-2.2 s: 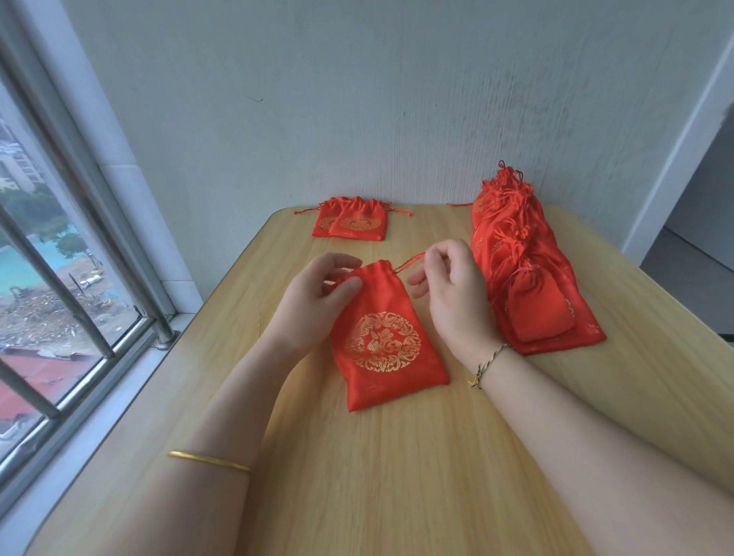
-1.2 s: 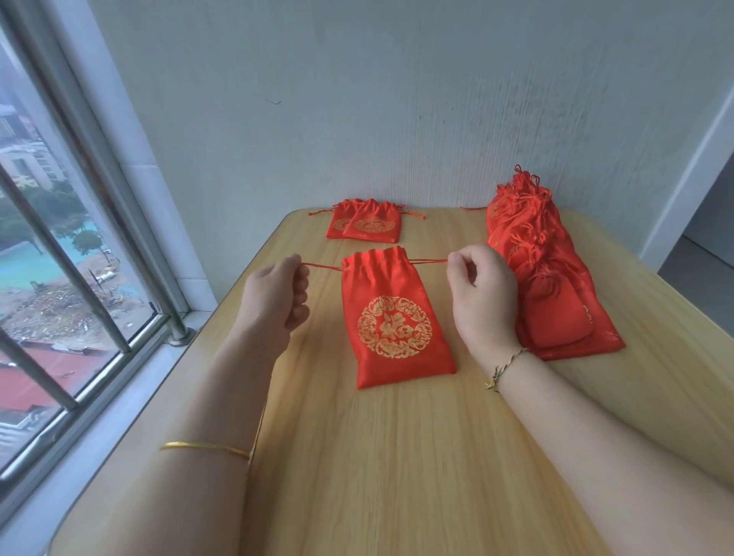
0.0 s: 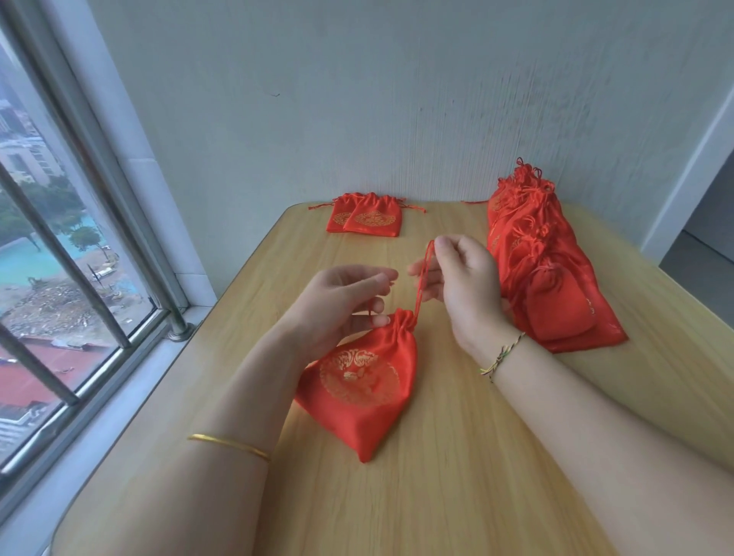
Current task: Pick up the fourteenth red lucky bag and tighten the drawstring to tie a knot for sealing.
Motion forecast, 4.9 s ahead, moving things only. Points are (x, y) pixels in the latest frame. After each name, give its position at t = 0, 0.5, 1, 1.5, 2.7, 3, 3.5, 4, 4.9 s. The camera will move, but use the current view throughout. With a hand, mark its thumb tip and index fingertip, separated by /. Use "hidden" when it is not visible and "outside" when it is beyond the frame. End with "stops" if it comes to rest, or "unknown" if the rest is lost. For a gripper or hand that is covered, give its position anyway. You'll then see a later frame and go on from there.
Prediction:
red drawstring bag with gold emblem: (361, 382) (368, 399) (368, 379) (380, 363) (384, 377) (382, 365) (382, 343) (383, 368) (393, 369)
left hand: (388, 281)/(399, 279) (419, 294)/(425, 311) (382, 266)/(397, 273) (380, 278)/(380, 271) (370, 267)/(381, 257) (355, 257)/(374, 265) (306, 264)/(321, 285) (381, 274)/(386, 281) (375, 282)/(375, 288)
right hand: (440, 238)/(432, 250) (401, 250)/(394, 251) (391, 275)/(384, 291) (393, 281)/(397, 295) (413, 257)/(412, 272) (422, 250)/(428, 272) (439, 248)/(443, 267) (433, 239)/(430, 256) (376, 299)/(383, 288)

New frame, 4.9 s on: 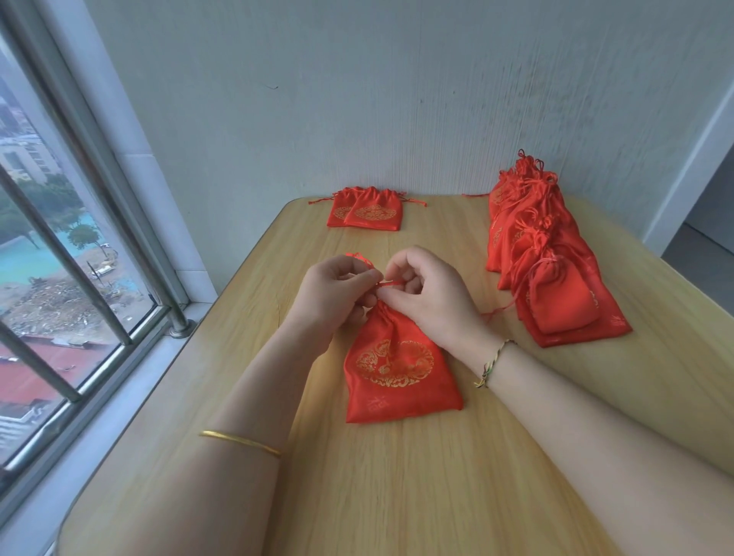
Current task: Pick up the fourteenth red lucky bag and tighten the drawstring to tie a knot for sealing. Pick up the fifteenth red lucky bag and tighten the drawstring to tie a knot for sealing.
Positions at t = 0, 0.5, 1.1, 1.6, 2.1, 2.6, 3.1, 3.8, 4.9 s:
red drawstring bag with gold emblem: (396, 362) (394, 353) (400, 343) (398, 344) (394, 334) (398, 331) (568, 284) (546, 269) (549, 279)
left hand: (378, 275)/(378, 282) (358, 267)/(356, 256) (406, 273)/(402, 263) (399, 279)/(391, 274) (369, 263)/(367, 270) (371, 261)/(367, 263) (542, 285)/(537, 264) (524, 316)/(520, 266) (384, 233)/(368, 217)
right hand: (378, 292)/(385, 282) (390, 276)/(388, 282) (398, 268)/(396, 271) (395, 274)/(392, 280) (422, 273)/(422, 255) (409, 258)/(417, 254) (583, 268)/(584, 247) (540, 296)/(584, 272) (419, 257)/(418, 239)

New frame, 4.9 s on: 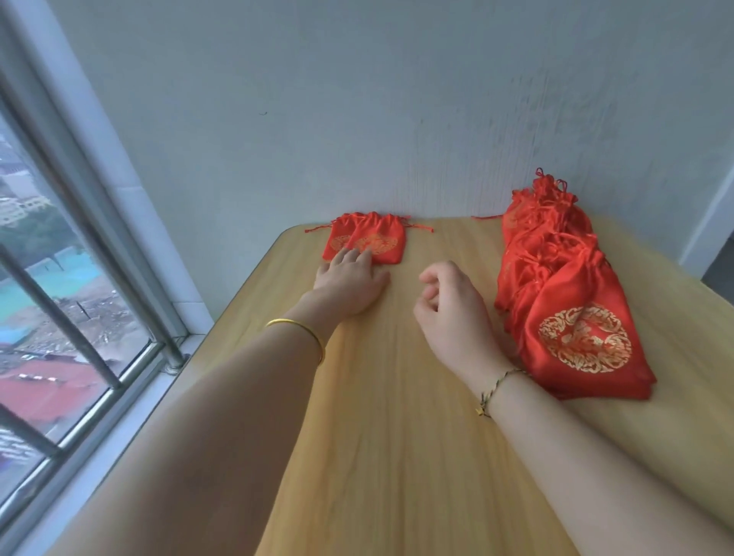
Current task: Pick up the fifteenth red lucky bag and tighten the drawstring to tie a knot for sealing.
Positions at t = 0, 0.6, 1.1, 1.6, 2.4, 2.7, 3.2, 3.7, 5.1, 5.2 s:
red drawstring bag with gold emblem: (376, 241) (399, 328) (406, 328) (357, 362) (358, 366) (364, 374) (367, 372) (369, 375) (348, 469) (349, 471)
red drawstring bag with gold emblem: (339, 238) (344, 313) (329, 326) (288, 331) stops
left hand: (385, 267)/(367, 247) (387, 344)/(362, 318) (375, 315)/(350, 282) (332, 309)/(334, 291) (332, 309)/(336, 293) (298, 302)/(312, 285) (271, 306)/(293, 295) (271, 295)/(285, 315) (356, 328)/(367, 326) (356, 323)/(364, 331)
right hand: (423, 298)/(422, 277) (415, 307)/(437, 293) (442, 302)/(438, 264) (423, 304)/(427, 262) (424, 294)/(415, 312) (446, 285)/(436, 299) (449, 286)/(437, 297) (459, 273)/(440, 295) (353, 253)/(341, 285) (358, 252)/(344, 282)

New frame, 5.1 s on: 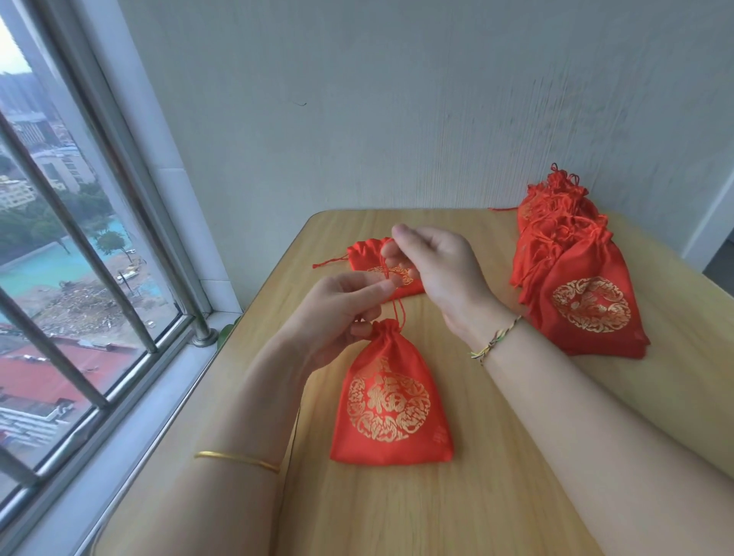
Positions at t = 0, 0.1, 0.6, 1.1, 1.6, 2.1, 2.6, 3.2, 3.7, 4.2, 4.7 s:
red drawstring bag with gold emblem: (389, 400) (390, 402) (392, 379) (395, 366) (396, 372) (372, 368) (373, 352) (380, 328) (365, 334) (407, 367) (390, 370)
left hand: (397, 287)/(403, 289) (396, 284)/(402, 292) (373, 271)/(377, 280) (374, 288)/(373, 283) (376, 289)/(379, 271) (369, 281)/(384, 266) (365, 276)/(376, 273) (318, 244)/(356, 289) (294, 227)/(327, 273) (394, 295)/(399, 290) (389, 292)/(387, 299)
right hand: (397, 225)/(386, 250) (400, 225)/(388, 249) (396, 271)/(389, 286) (398, 276)/(387, 280) (380, 297)/(378, 293) (377, 285)/(368, 294) (411, 262)/(408, 284) (460, 243)/(458, 273) (450, 247)/(443, 275) (433, 236)/(425, 261) (399, 282)/(391, 275)

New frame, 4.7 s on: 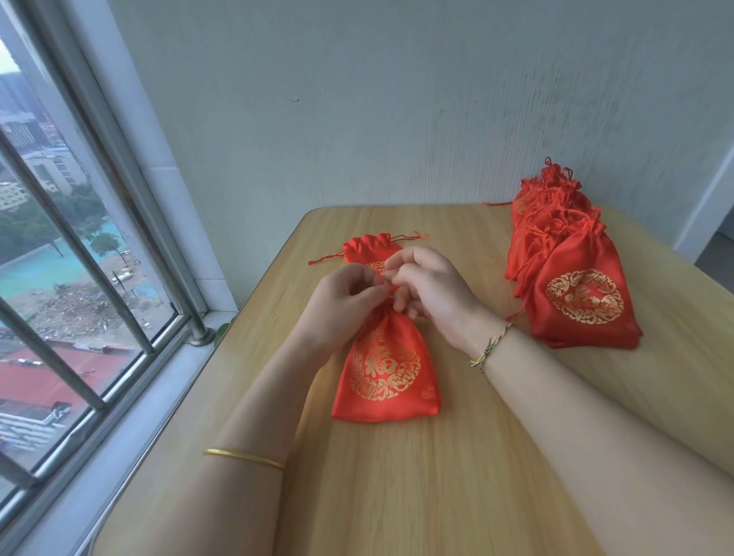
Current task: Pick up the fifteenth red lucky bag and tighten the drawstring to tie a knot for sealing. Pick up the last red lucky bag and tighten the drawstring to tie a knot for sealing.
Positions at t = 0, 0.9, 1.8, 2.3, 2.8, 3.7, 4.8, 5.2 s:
red drawstring bag with gold emblem: (387, 365) (382, 355) (372, 346) (373, 335) (507, 308) (601, 312) stops
red drawstring bag with gold emblem: (377, 259) (377, 259) (377, 259) (377, 259) (377, 259) (377, 259) (374, 327) (361, 318)
left hand: (384, 287)/(382, 294) (351, 274)/(345, 262) (375, 280)/(377, 275) (353, 271)/(358, 272) (470, 261)/(452, 239) (545, 308)/(546, 287) (360, 287)/(362, 272) (352, 266)/(353, 253)
right hand: (394, 277)/(387, 270) (373, 287)/(373, 289) (388, 280)/(384, 281) (416, 266)/(415, 254) (505, 271)/(520, 245) (637, 262)/(672, 259) (455, 287)/(451, 258) (448, 254)/(423, 267)

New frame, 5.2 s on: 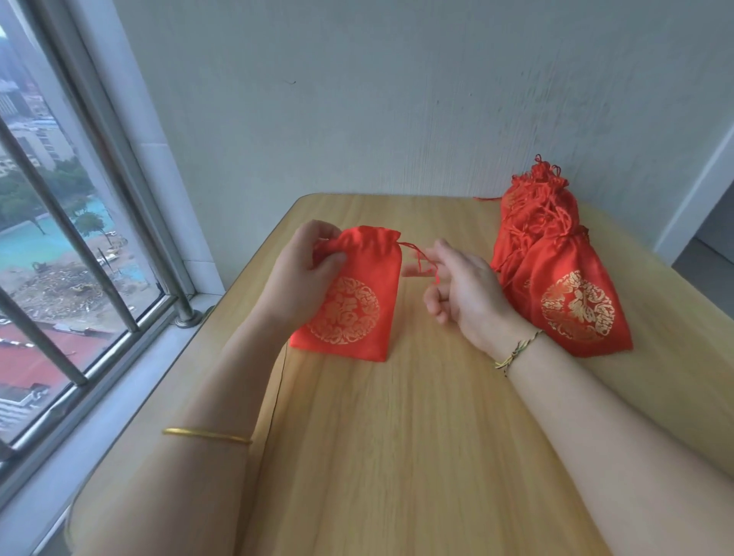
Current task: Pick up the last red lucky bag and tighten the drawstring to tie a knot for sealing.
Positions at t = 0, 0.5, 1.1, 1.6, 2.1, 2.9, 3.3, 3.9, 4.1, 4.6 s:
red drawstring bag with gold emblem: (347, 300) (342, 291) (330, 297) (375, 316) (372, 311) (351, 321) (372, 368) (387, 369) (390, 363) (381, 352)
left hand: (341, 249)/(342, 236) (329, 240)/(328, 225) (321, 247)/(321, 235) (309, 277)/(321, 267) (292, 240)/(301, 267) (258, 202)/(272, 218) (361, 267)/(368, 261) (363, 257)/(369, 268) (359, 255)/(368, 262) (354, 256)/(358, 260)
right hand: (435, 242)/(411, 253) (415, 251)/(399, 265) (426, 237)/(424, 262) (448, 237)/(442, 245) (458, 241)/(456, 246) (452, 237)/(443, 246) (381, 206)/(374, 230) (386, 248)/(383, 254) (410, 255)/(425, 244) (376, 268)/(381, 274)

